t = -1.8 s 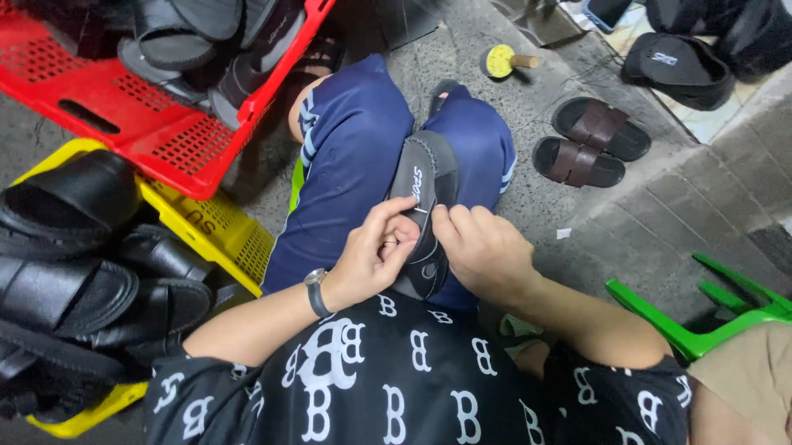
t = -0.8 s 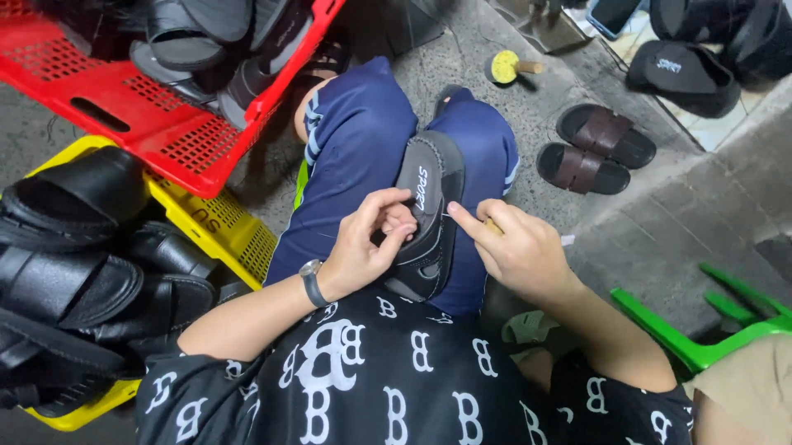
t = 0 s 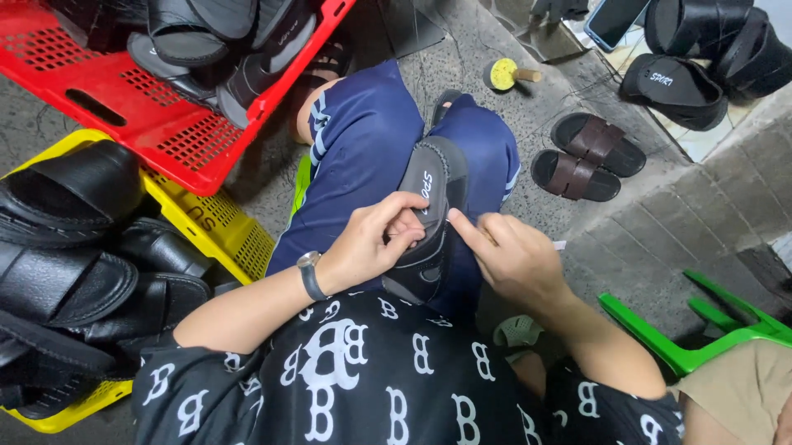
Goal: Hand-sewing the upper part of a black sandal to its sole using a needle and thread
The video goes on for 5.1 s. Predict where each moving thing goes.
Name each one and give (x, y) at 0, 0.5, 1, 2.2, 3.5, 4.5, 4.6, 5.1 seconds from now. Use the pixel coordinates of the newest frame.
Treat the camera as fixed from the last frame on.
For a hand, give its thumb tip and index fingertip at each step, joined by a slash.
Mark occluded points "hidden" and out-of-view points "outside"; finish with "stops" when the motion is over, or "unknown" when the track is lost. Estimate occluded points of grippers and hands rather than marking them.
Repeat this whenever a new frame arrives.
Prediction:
black sandal with grey SPORT insole: (432, 220) (436, 215) (440, 211) (439, 212) (447, 190) (443, 208) (444, 210) (419, 223)
wooden-handled sewing awl: (480, 229) hidden hidden hidden (513, 252) (510, 240) (504, 242) (618, 262)
left hand: (422, 229)/(426, 203) (400, 215)/(429, 207) (389, 174)/(388, 168) (455, 225)/(462, 177) (473, 227)/(478, 184) (462, 234)/(475, 194) (467, 237)/(482, 195) (421, 214)/(428, 212)
right hand: (478, 236)/(453, 216) (476, 232)/(469, 222) (480, 228)/(468, 208) (471, 217)/(454, 204) (499, 253)/(502, 227) (486, 227)/(478, 227) (490, 226)/(482, 221) (584, 241)/(585, 248)

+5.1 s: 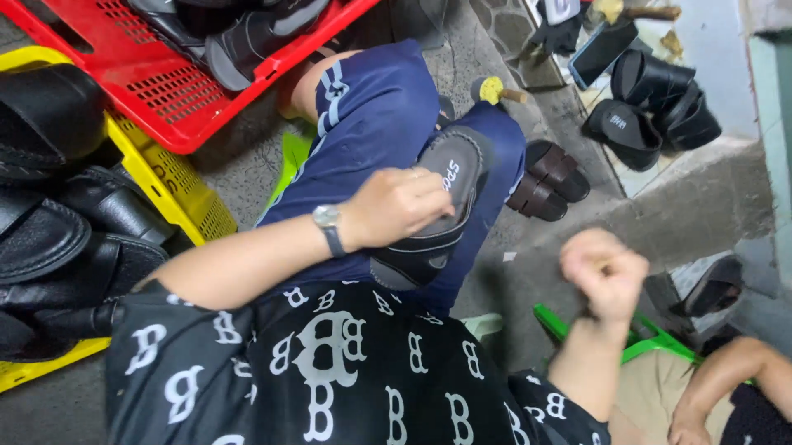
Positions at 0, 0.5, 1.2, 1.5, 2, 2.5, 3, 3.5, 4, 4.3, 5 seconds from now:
black sandal with grey SPORT insole: (439, 210) (458, 207) (454, 197) (467, 199) (456, 195) (451, 199) (447, 202) (445, 204) (466, 197) (465, 199) (466, 192)
wooden-handled sewing awl: (604, 266) (504, 231) (508, 219) (510, 215) (488, 210) (482, 207) (477, 205) (502, 233) (525, 259) (539, 273) (557, 202)
left hand: (443, 201)/(452, 200) (442, 187)/(437, 165) (442, 90)/(420, 129) (474, 211)/(491, 166) (457, 207)/(447, 210) (442, 200)/(455, 174) (443, 211)/(452, 160) (445, 210)/(447, 173) (442, 194)/(473, 177) (384, 149)/(419, 142) (444, 132)/(445, 162)
right hand: (576, 245)/(576, 252) (481, 221)/(491, 195) (493, 210)/(481, 175) (500, 216)/(479, 198) (481, 207)/(467, 194) (547, 218)/(520, 195) (483, 218)/(463, 195) (476, 216)/(471, 198) (485, 238)/(473, 233) (558, 269)/(563, 266) (503, 198)/(485, 173)

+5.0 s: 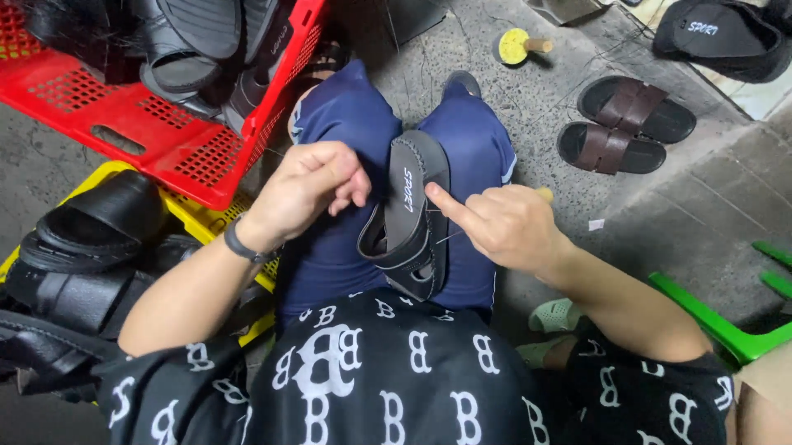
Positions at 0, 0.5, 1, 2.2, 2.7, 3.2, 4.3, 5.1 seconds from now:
black sandal with grey SPORT insole: (410, 215) (414, 217) (384, 229) (405, 222) (404, 222) (398, 217) (387, 225) (415, 223)
wooden-handled sewing awl: (526, 201) (481, 211) hidden hidden hidden (517, 184) (466, 212) (492, 220)
thin black thread: (455, 235) hidden hidden (439, 226) (339, 176) (437, 233) hidden (444, 212)
left hand: (355, 167)/(370, 194) (419, 228)/(420, 188) (422, 234)/(419, 172) (380, 221)/(406, 199) (277, 137)/(283, 146) (358, 148)/(365, 179) (387, 222)/(401, 221) (382, 217)/(408, 199)
right hand: (460, 209)/(430, 188) (475, 213)/(436, 199) (449, 219)/(441, 206) (453, 229)/(445, 223) (621, 135)/(616, 115) (459, 201)/(418, 184) (446, 217)/(436, 202) (460, 224)/(453, 216)

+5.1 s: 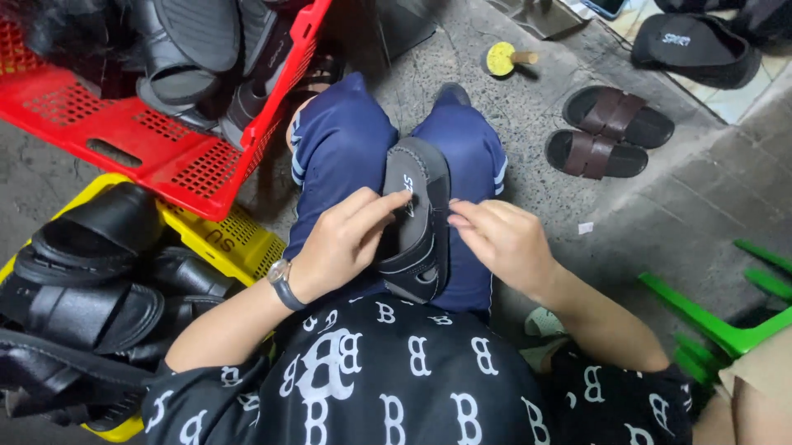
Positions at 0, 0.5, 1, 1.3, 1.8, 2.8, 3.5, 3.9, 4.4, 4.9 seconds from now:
black sandal with grey SPORT insole: (416, 220) (414, 217) (405, 221) (407, 217) (389, 224) (404, 221) (388, 240) (410, 210) (415, 227) (417, 216)
wooden-handled sewing awl: (490, 216) (506, 220) (482, 203) (482, 201) hidden hidden (615, 278) (630, 203) (497, 230) hidden
thin black thread: (442, 210) (440, 211) (438, 212) (526, 219) (513, 223) hidden hidden hidden hidden (443, 206)
left hand: (382, 216)/(408, 197) (362, 198)/(355, 193) (342, 149)/(346, 146) (417, 219)/(420, 175) (432, 224)/(425, 167) (447, 227)/(447, 179) (379, 195)/(403, 182) (371, 226)/(393, 176) (401, 225)/(400, 200) (422, 222)/(403, 215)
right hand: (458, 222)/(451, 214) (566, 163)/(579, 156) (464, 210)/(435, 190) (477, 209)/(441, 197) (451, 211)/(443, 199) (480, 251)/(458, 248) (704, 243)/(679, 206) (671, 178)/(706, 170) (461, 217)/(461, 197) (459, 207)/(452, 200)

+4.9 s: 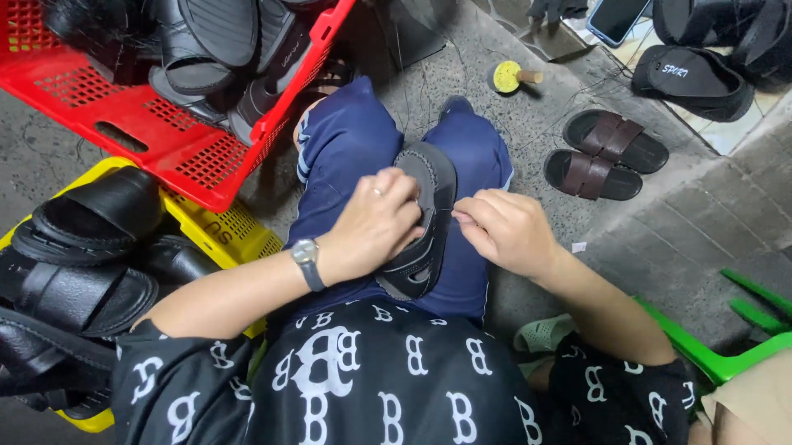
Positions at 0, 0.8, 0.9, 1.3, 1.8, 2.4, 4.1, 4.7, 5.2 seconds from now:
black sandal with grey SPORT insole: (420, 220) (417, 216) (417, 212) (410, 211) (403, 211) (412, 215) stops
wooden-handled sewing awl: hidden hidden hidden (482, 200) (444, 203) hidden (759, 203) (470, 198) (481, 197)
thin black thread: (445, 213) (439, 212) (439, 211) (443, 210) (447, 208) (452, 205) (285, 148) (449, 207) hidden
left hand: (424, 227)/(406, 219) (434, 203)/(437, 187) (426, 208)/(427, 202) (357, 176)/(353, 175) (417, 211)/(403, 195) (424, 215)/(425, 197) (221, 68)/(193, 64) (407, 163)/(426, 150) (376, 177)/(381, 151)
right hand: (461, 214)/(454, 207) (454, 204)/(434, 180) (454, 227)/(441, 196) (480, 189)/(444, 190) (442, 216)/(445, 200) (535, 221)/(480, 199) (727, 186)/(720, 175) (459, 186)/(430, 168) (475, 207)/(445, 190)

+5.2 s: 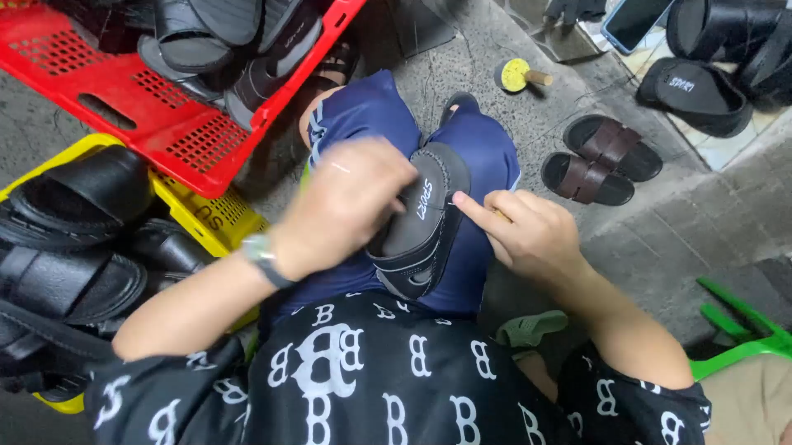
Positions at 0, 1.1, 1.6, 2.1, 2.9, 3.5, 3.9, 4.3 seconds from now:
wooden-handled sewing awl: (495, 213) hidden (489, 241) (746, 225) (512, 212) (478, 202) (460, 200) (462, 202)
left hand: (393, 188)/(400, 162) (457, 219)/(463, 191) (419, 254)/(438, 175) (293, 78)/(278, 72) (349, 142)/(361, 138) (445, 214)/(441, 175) (293, 145)/(305, 136) (434, 204)/(426, 199)
right hand: (488, 222)/(459, 203) (523, 230)/(480, 208) (450, 236)/(438, 228) (718, 208)/(689, 218) (479, 222)/(473, 196) (482, 214)/(456, 192) (467, 215)/(462, 196) (466, 219)/(464, 201)

